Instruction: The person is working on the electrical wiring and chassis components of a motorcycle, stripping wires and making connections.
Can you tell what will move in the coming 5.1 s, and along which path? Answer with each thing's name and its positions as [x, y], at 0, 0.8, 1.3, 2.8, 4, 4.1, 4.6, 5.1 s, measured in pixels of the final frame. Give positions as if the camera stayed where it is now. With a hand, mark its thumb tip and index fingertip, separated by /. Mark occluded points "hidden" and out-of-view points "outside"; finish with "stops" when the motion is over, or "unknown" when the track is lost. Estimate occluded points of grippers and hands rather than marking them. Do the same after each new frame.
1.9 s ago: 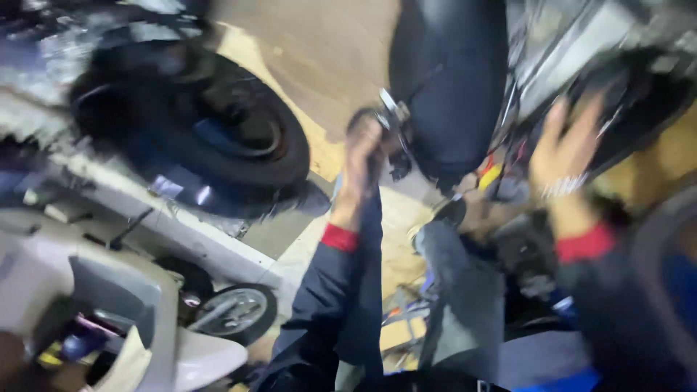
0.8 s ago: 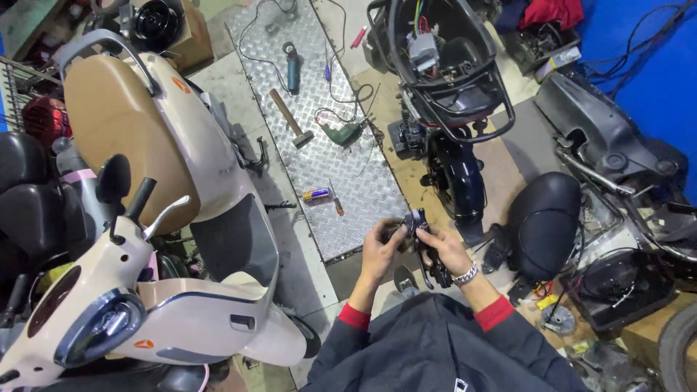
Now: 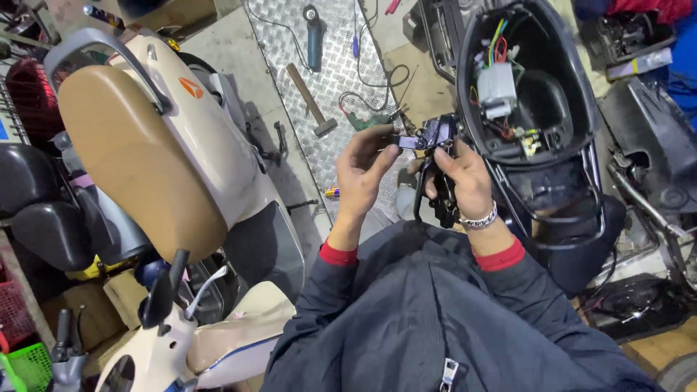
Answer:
black brake lever assembly: [412, 142] [352, 40] [328, 16] outside [337, 27] [329, 50] [314, 53] [309, 65]
black brake lever assembly: [440, 169] [373, 28] outside outside outside outside outside outside
left hand: [397, 148]/[389, 126] [340, 41]/[353, 28] [300, 6]/[323, 18] outside [356, 41]/[356, 13] [347, 25]/[351, 24] [325, 19]/[332, 26] [329, 30]/[336, 37]
right hand: [435, 149]/[432, 156] [384, 32]/[386, 34] [346, 23]/[354, 23] outside/[345, 3] outside outside outside [335, 9]/[341, 0]

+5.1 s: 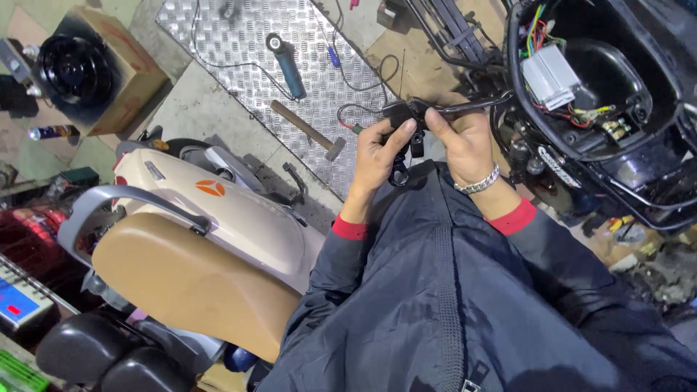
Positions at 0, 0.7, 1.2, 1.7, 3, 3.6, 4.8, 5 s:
black brake lever assembly: [399, 166] [442, 50] [472, 53] [472, 34] outside outside outside outside
black brake lever assembly: [430, 111] [570, 19] [555, 58] [565, 37] outside hidden hidden hidden
left hand: [412, 124]/[417, 124] [433, 33]/[432, 35] [461, 37]/[457, 44] [464, 19]/[461, 22] outside outside outside outside
right hand: [426, 109]/[426, 94] [562, 27]/[562, 29] [527, 79]/[539, 78] [547, 58]/[566, 45] outside outside outside outside

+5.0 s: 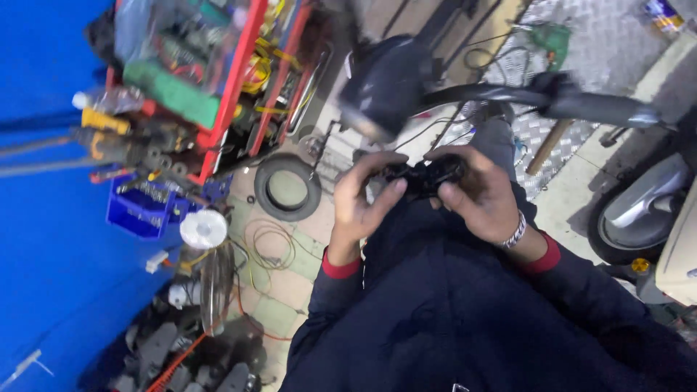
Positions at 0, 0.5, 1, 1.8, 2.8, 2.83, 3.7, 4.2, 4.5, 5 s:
black brake lever assembly: [423, 175] outside outside hidden outside outside outside outside outside hidden
left hand: [406, 178]/[399, 156] outside outside unknown
right hand: [442, 185]/[438, 152] outside outside unknown

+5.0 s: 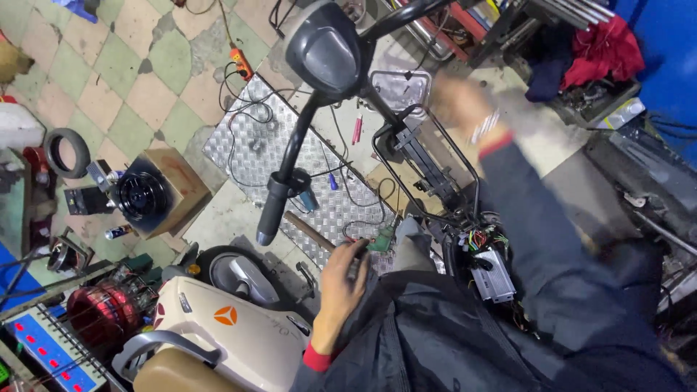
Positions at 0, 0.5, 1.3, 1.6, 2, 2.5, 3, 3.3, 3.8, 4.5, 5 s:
left hand: [364, 260]/[363, 241] [302, 217]/[285, 205] [288, 221]/[282, 196] [296, 222]/[293, 214] [291, 232]/[280, 234] [295, 236]/[292, 231] [302, 229]/[299, 227] [304, 227]/[301, 226] [304, 229]/[303, 228] [268, 235]/[288, 217] [242, 104]/[255, 99]
right hand: [428, 86]/[422, 102] [310, 197]/[327, 180] [250, 199]/[262, 208] [233, 197]/[249, 197] [248, 197]/[259, 193] [272, 230]/[274, 208] [297, 218]/[318, 173] [287, 190]/[290, 167] [287, 176]/[293, 168] [280, 173]/[302, 167] [289, 107]/[332, 95]

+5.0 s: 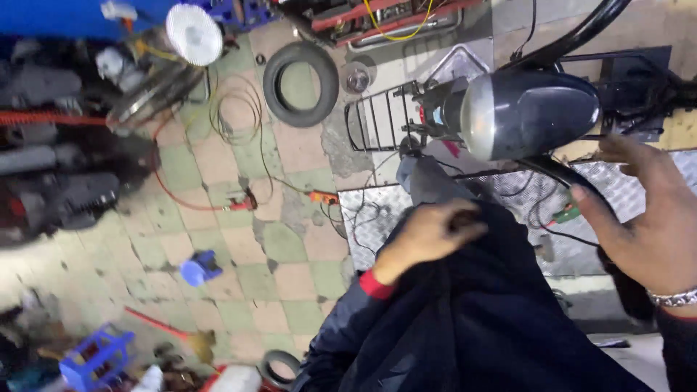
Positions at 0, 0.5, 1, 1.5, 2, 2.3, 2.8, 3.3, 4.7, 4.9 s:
red and gray folding hex key set: hidden hidden hidden outside outside [383, 110] [412, 222] [408, 233] [493, 272] [492, 271]
left hand: [483, 231]/[475, 216] [374, 106]/[375, 97] outside outside outside [363, 131]/[393, 103] [368, 222]/[431, 199] [382, 230]/[432, 218] [545, 255]/[548, 251] [545, 253]/[546, 245]
right hand: [576, 191]/[606, 140] [395, 104]/[412, 79] [344, 65]/[361, 56] [353, 125]/[367, 123] [363, 70]/[402, 69] [371, 122]/[409, 117] [396, 230]/[421, 221] [389, 238]/[421, 238] [496, 280]/[500, 267] [499, 283]/[501, 261]

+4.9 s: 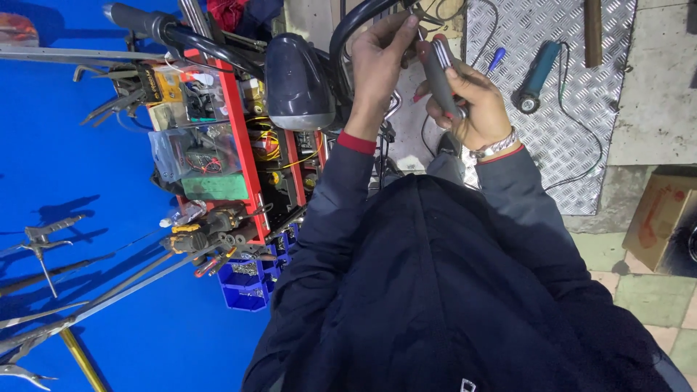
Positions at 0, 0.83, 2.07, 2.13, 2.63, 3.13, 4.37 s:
red and gray folding hex key set: [441, 76] [444, 74] [437, 76] [437, 79] [429, 61] [417, 68] [393, 77]
left hand: [412, 24]/[417, 18] [414, 23]/[417, 17] outside outside outside outside [392, 4]/outside
right hand: [448, 71]/[429, 67] [455, 68]/[437, 71] [418, 66]/[418, 51] [414, 60]/[411, 38] [405, 53]/[408, 47] [426, 66]/[424, 39] [411, 11]/[404, 23]

